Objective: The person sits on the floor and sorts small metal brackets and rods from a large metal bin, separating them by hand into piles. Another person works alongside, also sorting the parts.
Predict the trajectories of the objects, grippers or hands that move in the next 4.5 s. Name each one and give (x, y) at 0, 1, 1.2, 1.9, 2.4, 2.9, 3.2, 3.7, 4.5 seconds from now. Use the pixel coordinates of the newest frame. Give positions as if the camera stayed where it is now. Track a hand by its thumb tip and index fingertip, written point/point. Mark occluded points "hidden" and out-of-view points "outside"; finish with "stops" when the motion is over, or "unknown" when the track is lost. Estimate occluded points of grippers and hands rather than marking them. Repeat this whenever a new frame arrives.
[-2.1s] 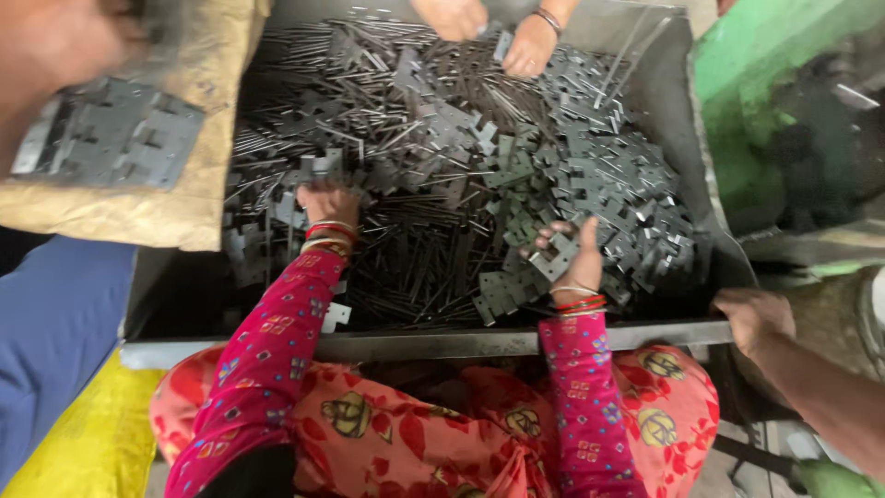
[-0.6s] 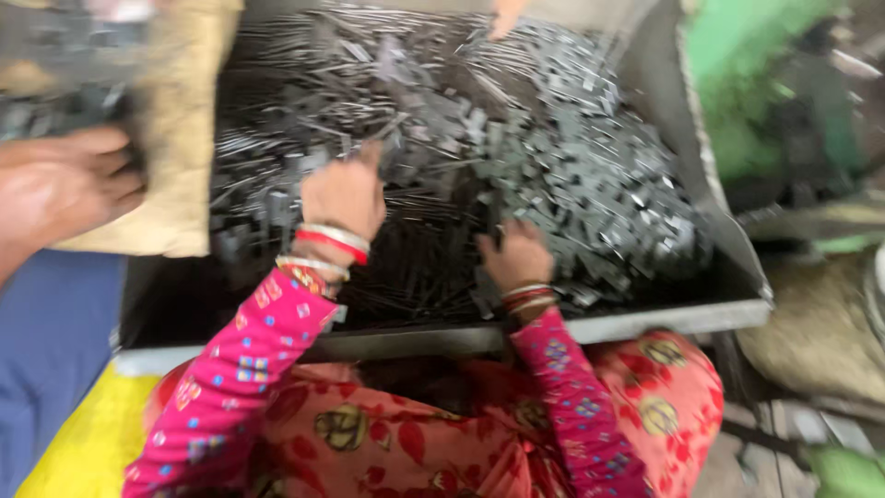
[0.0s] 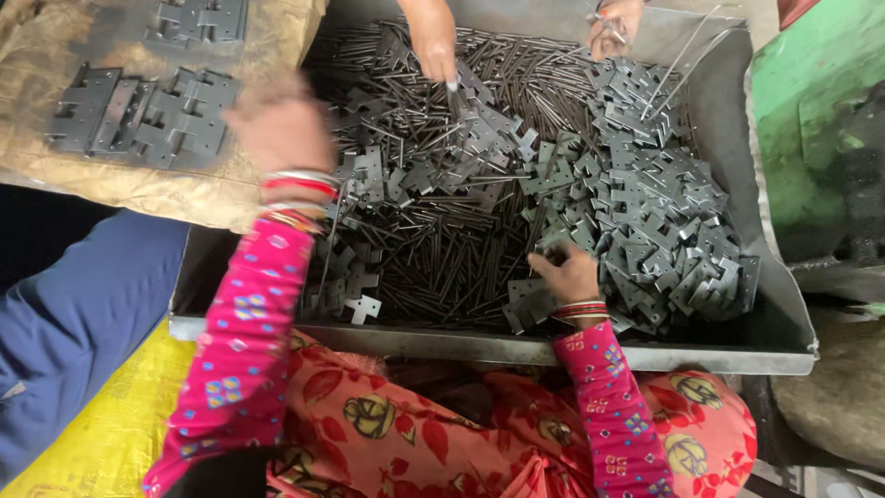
steel hinge leaf: hidden (371, 143) (463, 174) (511, 249) (262, 67) (242, 125) (242, 125) hidden hidden
steel hinge leaf: hidden (512, 227) (503, 220) (514, 258) (251, 72) (211, 118) (211, 118) hidden hidden
steel hinge leaf: hidden hidden hidden hidden hidden (584, 219) (628, 244) (509, 228) hidden
left hand: (307, 119)/(290, 104) (400, 169)/(391, 150) (444, 173)/(450, 161) (510, 260)/(505, 234) (270, 107)/(253, 93) (364, 147)/(346, 137) (386, 181)/(385, 183) (408, 153)/(400, 154) (437, 189)/(443, 171)
right hand: (535, 257)/(548, 255) (517, 240)/(522, 231) (508, 228)/(514, 224) (532, 234)/(508, 234) (547, 254)/(564, 228) (592, 224)/(602, 213) (675, 230)/(633, 219) (521, 245)/(524, 232) (555, 235)/(543, 226)

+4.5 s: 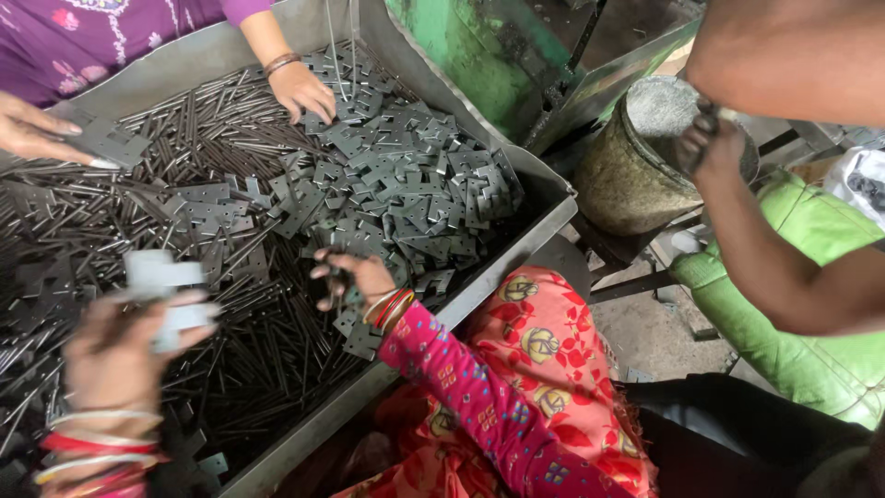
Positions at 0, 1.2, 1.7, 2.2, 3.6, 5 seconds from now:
steel hinge leaf: (166, 293) (287, 303) (274, 300) (291, 295) (283, 279) outside
left hand: (160, 320)/(151, 298) (272, 313)/(270, 296) (256, 309)/(261, 291) (279, 312)/(283, 290) (265, 306)/(262, 282) (95, 332)/(77, 328)
right hand: (334, 256)/(321, 255) (309, 303)/(304, 296) (314, 293)/(304, 297) (327, 293)/(328, 288) (366, 285)/(377, 264) (383, 298)/(388, 274)

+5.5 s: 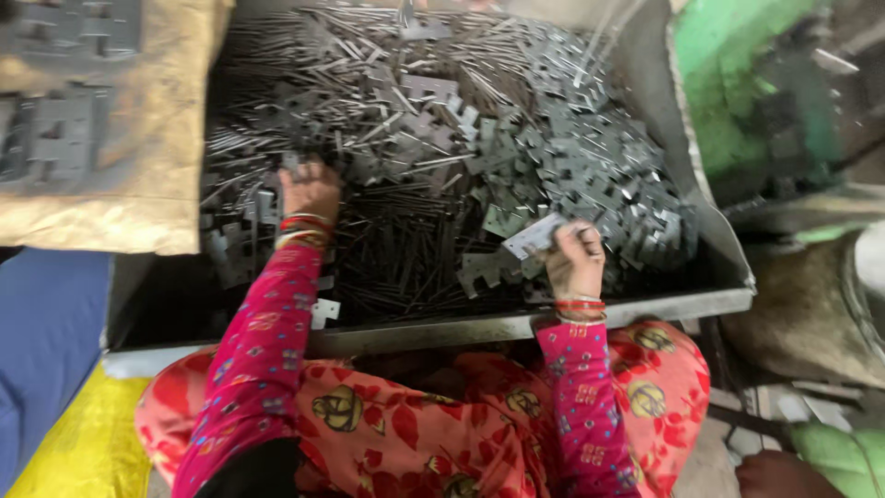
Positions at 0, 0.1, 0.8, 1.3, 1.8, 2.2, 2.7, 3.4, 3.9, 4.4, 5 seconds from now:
steel hinge leaf: (534, 235) (582, 231) hidden hidden hidden hidden hidden hidden hidden hidden hidden
steel hinge leaf: (301, 160) (302, 161) (360, 153) (392, 165) (460, 227) (444, 199) (287, 100) (60, 133) (60, 133) hidden hidden
steel hinge leaf: hidden hidden hidden hidden hidden hidden (471, 267) (473, 260) (563, 251) hidden hidden
steel hinge leaf: hidden hidden hidden hidden hidden hidden hidden hidden (356, 167) (424, 236) (454, 211)
steel hinge leaf: hidden hidden hidden hidden hidden hidden hidden hidden (490, 268) (493, 262) (510, 259)
left hand: (331, 180)/(326, 169) (329, 180)/(327, 171) (349, 136)/(347, 136) (389, 138)/(403, 144) (456, 245)/(450, 223) (426, 225)/(426, 199) (271, 141)/(265, 124) (309, 148)/(301, 136) (365, 179)/(360, 169) (432, 212)/(429, 198) (467, 231)/(460, 210)
right hand: (568, 233)/(565, 228) (615, 230)/(591, 221) (497, 216)/(518, 213) (575, 203)/(570, 210) (472, 227)/(456, 226) (476, 280)/(476, 247) (477, 276)/(488, 247) (475, 265)/(479, 255) (576, 236)/(565, 217) (514, 251)/(509, 241) (531, 237)/(516, 233)

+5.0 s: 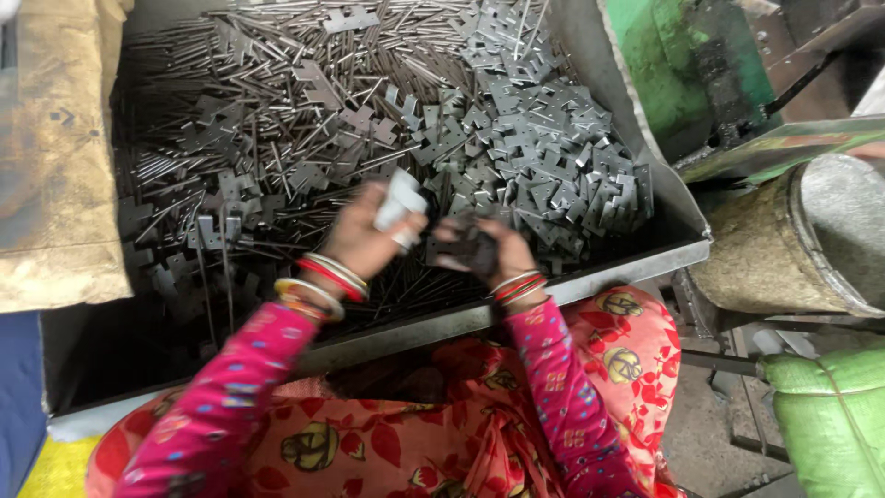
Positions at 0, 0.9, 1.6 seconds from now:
steel hinge leaf: (401, 205) outside outside
steel hinge leaf: hidden (444, 247) (534, 198)
left hand: (415, 224)/(406, 203) outside (264, 199)/(254, 190)
right hand: (483, 220)/(468, 218) (436, 258)/(443, 243) (551, 221)/(556, 205)

